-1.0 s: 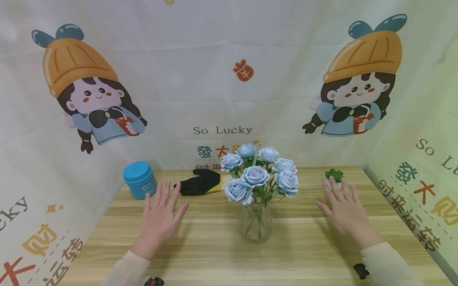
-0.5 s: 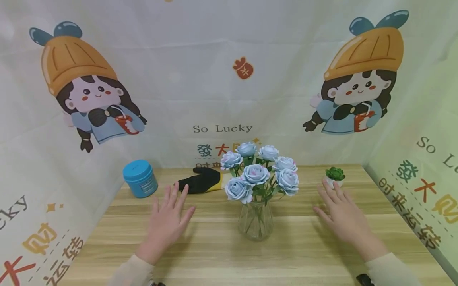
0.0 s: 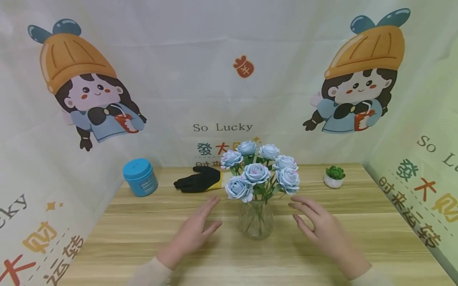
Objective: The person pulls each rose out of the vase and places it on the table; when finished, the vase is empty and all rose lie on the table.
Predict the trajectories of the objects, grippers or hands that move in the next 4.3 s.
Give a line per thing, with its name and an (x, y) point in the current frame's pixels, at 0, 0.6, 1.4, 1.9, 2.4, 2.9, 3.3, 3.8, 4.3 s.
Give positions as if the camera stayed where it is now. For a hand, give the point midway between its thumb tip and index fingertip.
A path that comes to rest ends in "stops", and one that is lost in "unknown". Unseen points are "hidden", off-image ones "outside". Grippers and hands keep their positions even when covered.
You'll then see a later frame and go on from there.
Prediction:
light blue rose: (288, 180) (288, 180) (287, 180) (283, 183) (293, 166) (312, 136) (340, 114) (362, 121) (360, 159)
left hand: (215, 204) (238, 203) (242, 199) stops
right hand: (282, 203) (269, 199) (267, 190) (265, 191) (273, 182) (286, 159) (307, 142) (332, 151) (344, 181)

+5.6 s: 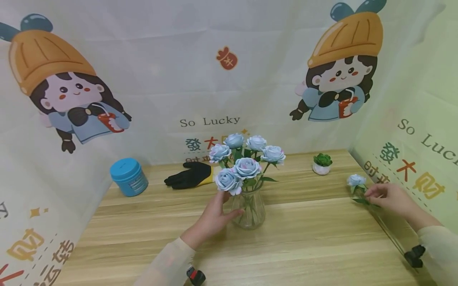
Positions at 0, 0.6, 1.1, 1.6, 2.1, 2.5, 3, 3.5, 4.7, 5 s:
light blue rose: (273, 155) (273, 155) (273, 155) (273, 155) (273, 155) (273, 155) (272, 155) (271, 152) (287, 132) (297, 122)
right hand: (351, 194) (348, 197) (343, 196) (305, 180) (274, 174) (260, 172) (256, 170) (257, 167) (269, 150) (277, 141)

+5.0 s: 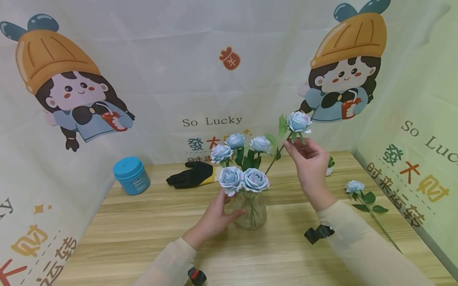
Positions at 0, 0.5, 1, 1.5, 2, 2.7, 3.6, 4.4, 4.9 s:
light blue rose: (299, 122) (330, 94) (344, 100) (331, 136) (331, 164) (331, 181) (327, 187) stops
right hand: (278, 142) (303, 117) (316, 123) (319, 155) (323, 179) (324, 194) (322, 197) (281, 197) (250, 202)

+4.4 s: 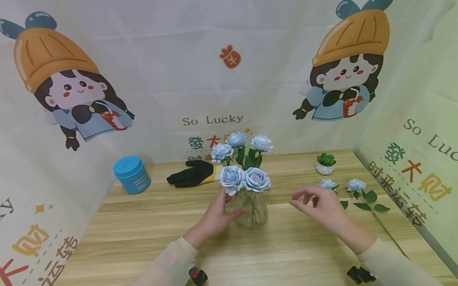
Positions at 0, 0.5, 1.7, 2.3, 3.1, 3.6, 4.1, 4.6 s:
light blue rose: (256, 180) (256, 180) (259, 149) (261, 149) (262, 147) (268, 137) (279, 119) (303, 93)
right hand: (282, 196) (251, 202) (248, 171) (250, 169) (252, 167) (256, 158) (265, 145) (283, 126)

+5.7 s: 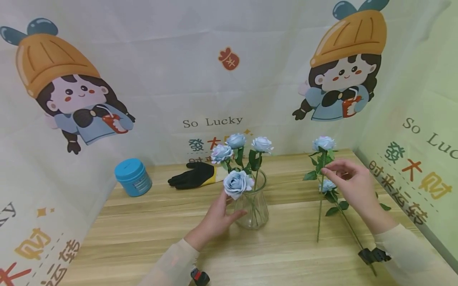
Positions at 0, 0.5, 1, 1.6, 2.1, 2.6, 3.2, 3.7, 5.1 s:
light blue rose: (324, 145) (310, 170) (305, 184) (304, 188) stops
light blue rose: (238, 184) (238, 184) (238, 184) (238, 184) (238, 184) (238, 184) (238, 184) (234, 180) (235, 157)
right hand: (311, 167) (306, 186) (302, 196) (302, 199) (301, 197) (270, 193) (247, 191) (238, 184) (238, 174)

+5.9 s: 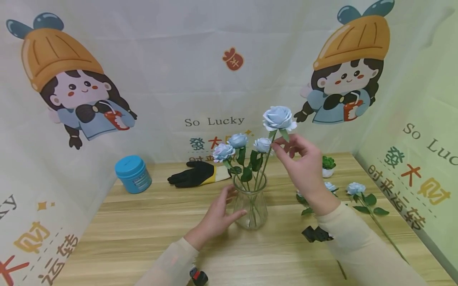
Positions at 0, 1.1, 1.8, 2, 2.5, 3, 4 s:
light blue rose: (279, 120) (316, 100) (299, 151) (295, 157) (284, 169) (280, 183) (282, 186)
right hand: (266, 144) (296, 132) (289, 172) (287, 178) (277, 186) (275, 194) (276, 192)

